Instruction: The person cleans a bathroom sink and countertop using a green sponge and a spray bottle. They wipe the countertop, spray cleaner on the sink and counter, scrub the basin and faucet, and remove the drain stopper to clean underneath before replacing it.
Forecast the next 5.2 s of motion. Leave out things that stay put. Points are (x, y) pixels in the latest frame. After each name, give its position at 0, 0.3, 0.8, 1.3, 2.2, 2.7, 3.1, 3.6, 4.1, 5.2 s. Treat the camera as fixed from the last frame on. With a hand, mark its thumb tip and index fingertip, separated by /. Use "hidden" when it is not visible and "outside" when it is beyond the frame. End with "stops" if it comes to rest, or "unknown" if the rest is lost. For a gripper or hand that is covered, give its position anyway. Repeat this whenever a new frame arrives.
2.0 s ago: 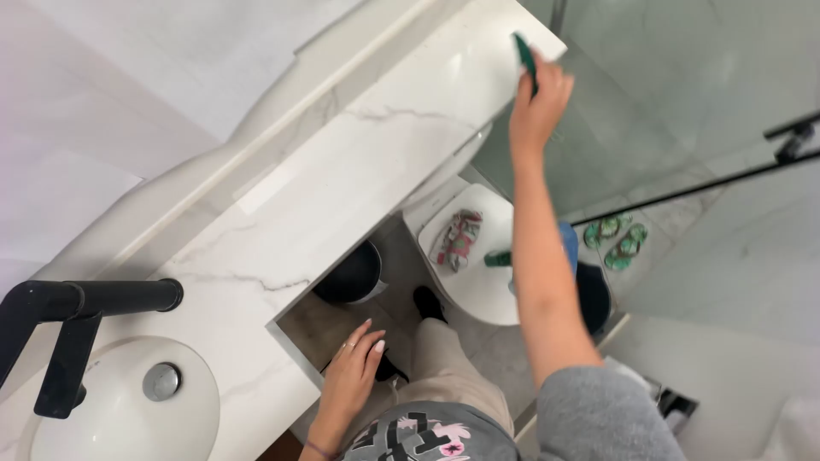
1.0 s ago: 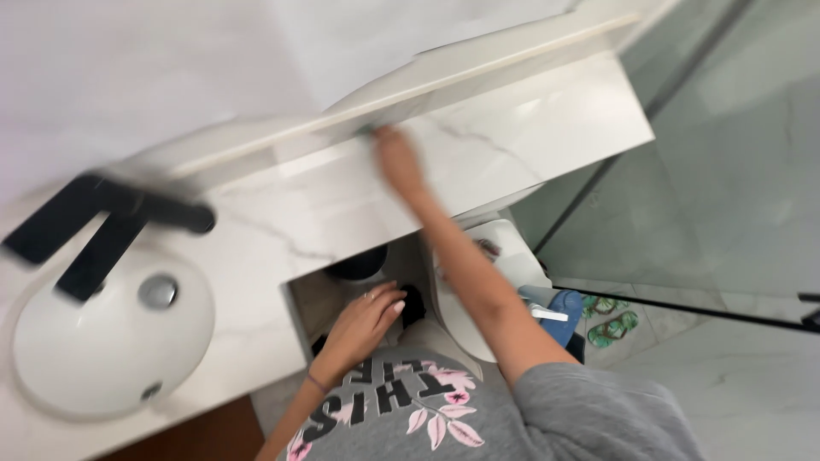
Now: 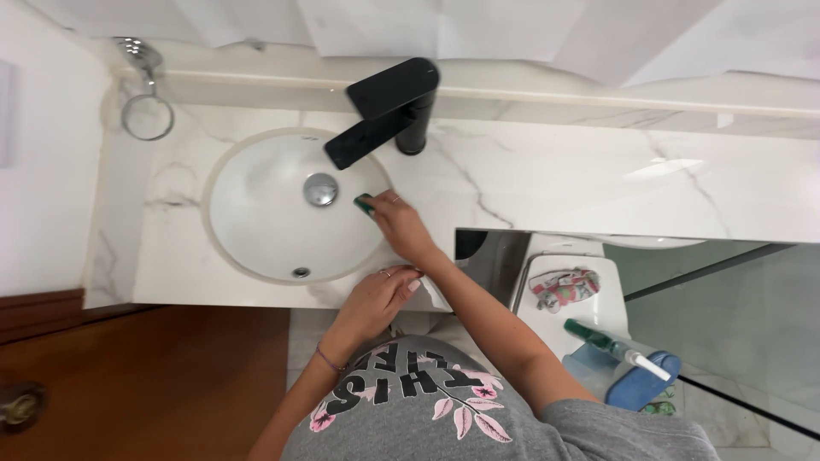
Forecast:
green sponge: (366, 204) (480, 115) (327, 206) (351, 116) (190, 186) (269, 201) (329, 186) (358, 178) (353, 175) (356, 169)
left hand: (415, 284)/(420, 276) (372, 282)/(383, 275) (313, 232)/(277, 214) (255, 224)/(268, 217) (222, 286)/(248, 272) (256, 253)/(252, 243) (306, 182)/(310, 176) (346, 176)/(344, 166) (350, 173)/(352, 178) (355, 151)/(347, 152)
right hand: (372, 213)/(359, 201) (486, 123)/(479, 104) (335, 195)/(338, 184) (337, 123)/(355, 114) (199, 195)/(183, 202) (273, 192)/(261, 183) (337, 188)/(343, 167) (383, 193)/(369, 163) (361, 172)/(365, 170) (346, 168)/(349, 164)

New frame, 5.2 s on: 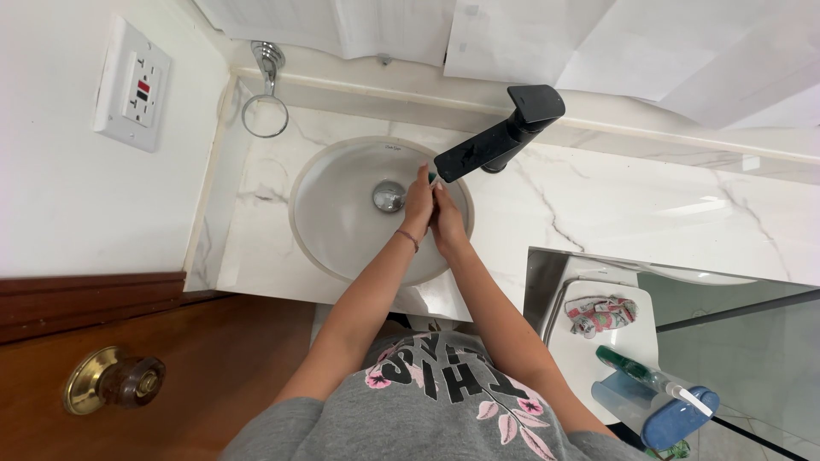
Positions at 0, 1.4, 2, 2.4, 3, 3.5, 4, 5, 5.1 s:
green sponge: (433, 181) (433, 187) (401, 203) (373, 187) (365, 185) (251, 265) (241, 264) (279, 153) (292, 119)
black faucet lever handle: (536, 102) (536, 102) (527, 95) (489, 93) stops
left hand: (432, 164)/(416, 164) (432, 182)/(442, 184) (405, 188)/(402, 187) (366, 176)/(374, 184) (349, 176)/(361, 180) (362, 239)/(350, 221) (359, 245)/(355, 232) (374, 251)/(373, 239) (374, 250)/(375, 237)
right hand: (438, 179)/(432, 175) (447, 193)/(444, 195) (464, 129)/(500, 77) (376, 194)/(392, 170) (362, 183)/(367, 186) (260, 287)/(235, 276) (251, 283)/(220, 274) (283, 164)/(273, 155) (293, 129)/(273, 118)

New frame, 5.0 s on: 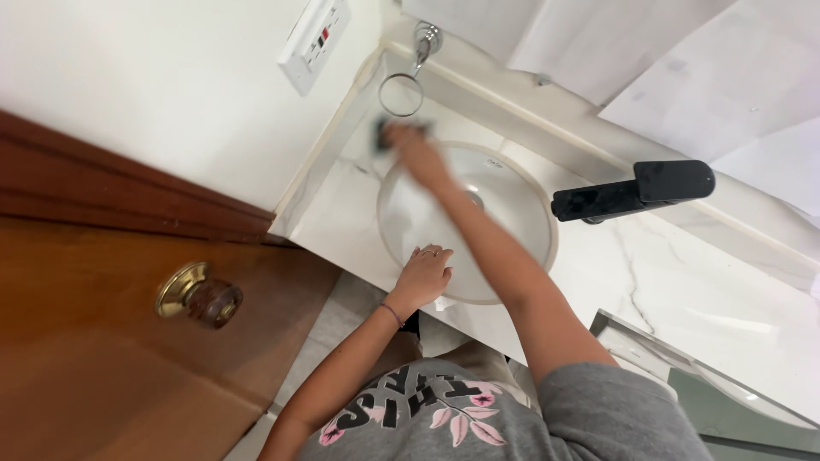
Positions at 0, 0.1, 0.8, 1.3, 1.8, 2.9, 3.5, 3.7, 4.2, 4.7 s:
green sponge: (401, 133) (429, 107) (469, 130) (634, 258) (632, 229) (554, 314) (655, 272) (600, 258) (694, 351) outside
left hand: (450, 267)/(450, 253) (453, 267)/(454, 253) (458, 271)/(460, 256) (472, 263)/(468, 249) (484, 269)/(479, 256) (487, 270)/(488, 258) (511, 283)/(515, 267) (522, 287)/(528, 271) (548, 282)/(544, 267) (560, 283)/(558, 270)
right hand: (401, 146)/(393, 132) (425, 117)/(411, 98) (462, 141)/(456, 116) (624, 282)/(627, 252) (631, 240)/(621, 216) (554, 323)/(544, 300) (648, 279)/(649, 264) (593, 268)/(594, 250) (707, 354)/(686, 331) (812, 447)/outside

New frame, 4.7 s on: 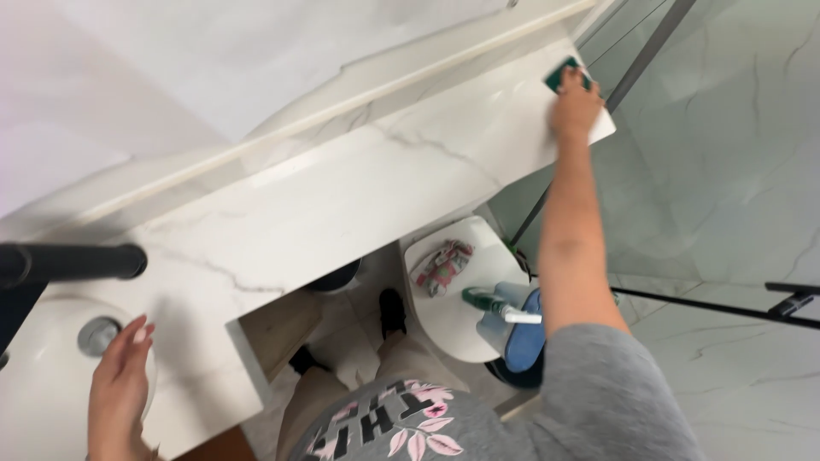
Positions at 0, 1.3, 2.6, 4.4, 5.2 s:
green sponge: (568, 77) (524, 106) (191, 300) hidden hidden
green spray bottle with white trigger head: (495, 305) (495, 305) (495, 305) (486, 317) (494, 341)
left hand: (140, 345)/(146, 326) (150, 329)/(158, 315) (129, 395)/(139, 370) unknown
right hand: (567, 98)/(568, 66) (529, 115)/(524, 110) (201, 310)/(181, 298) (477, 304)/(510, 314) (495, 317)/(507, 320)

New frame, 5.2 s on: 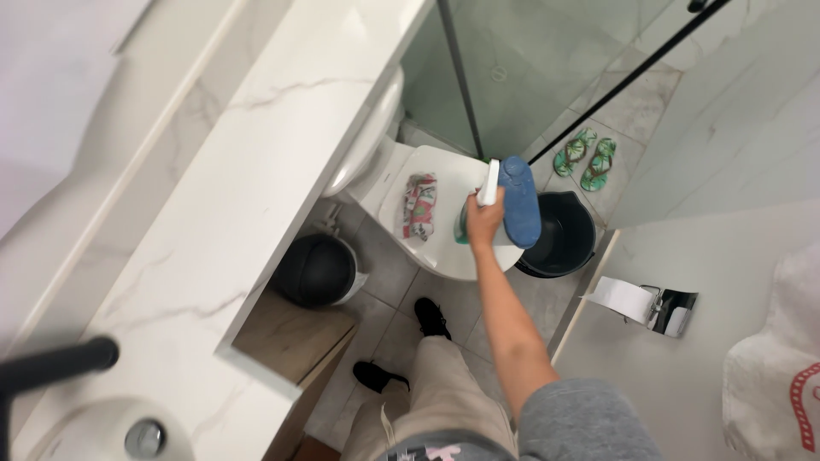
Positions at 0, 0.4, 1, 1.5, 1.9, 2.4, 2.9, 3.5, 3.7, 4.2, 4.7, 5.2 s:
green sponge: hidden (137, 460) outside outside outside (121, 411) hidden hidden hidden (163, 442) (186, 453) (191, 454)
green spray bottle with white trigger head: (474, 211) (393, 274) (250, 368) (260, 353) (237, 347) outside outside outside outside (237, 397) (232, 389) (232, 377)
right hand: (470, 192)/(483, 188) (382, 225)/(376, 188) (258, 304)/(242, 292) (269, 292)/(248, 273) (260, 289)/(238, 280) (240, 356)/(184, 344) (204, 394)/(175, 408) (193, 405)/(156, 419) (196, 404)/(160, 420) (272, 317)/(253, 308) (265, 312)/(244, 300) (264, 302)/(245, 295)

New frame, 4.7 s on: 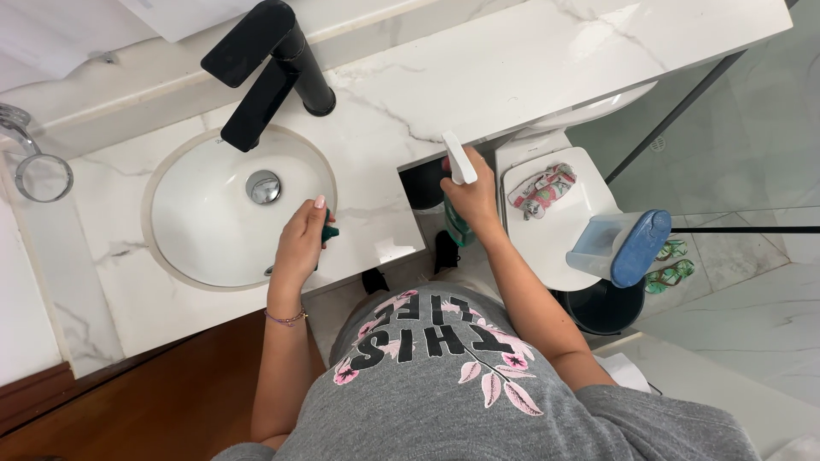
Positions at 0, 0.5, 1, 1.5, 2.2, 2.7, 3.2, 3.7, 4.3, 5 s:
green sponge: (328, 227) (333, 230) (357, 225) (407, 182) (424, 153) (390, 147) (338, 214) (370, 206) (430, 208) (392, 199)
green spray bottle with white trigger head: (457, 199) (457, 192) (455, 194) (453, 187) (456, 182) (458, 188) (453, 200) (455, 191) (498, 236) (462, 225)
left hand: (318, 197)/(333, 225) (324, 198)/(338, 226) (358, 190)/(364, 219) (445, 135)/(458, 129) (457, 120)/(440, 142) (410, 114)/(412, 140) (354, 164)/(362, 192) (392, 175)/(395, 174) (487, 230)/(499, 190) (435, 183)/(428, 184)
right hand: (449, 180)/(448, 160) (451, 174)/(449, 158) (450, 178)/(446, 155) (446, 179)/(442, 150) (453, 177)/(442, 147) (450, 177)/(445, 155) (446, 186)/(447, 172) (449, 182)/(444, 162) (451, 214)/(464, 197) (447, 223)/(440, 187)

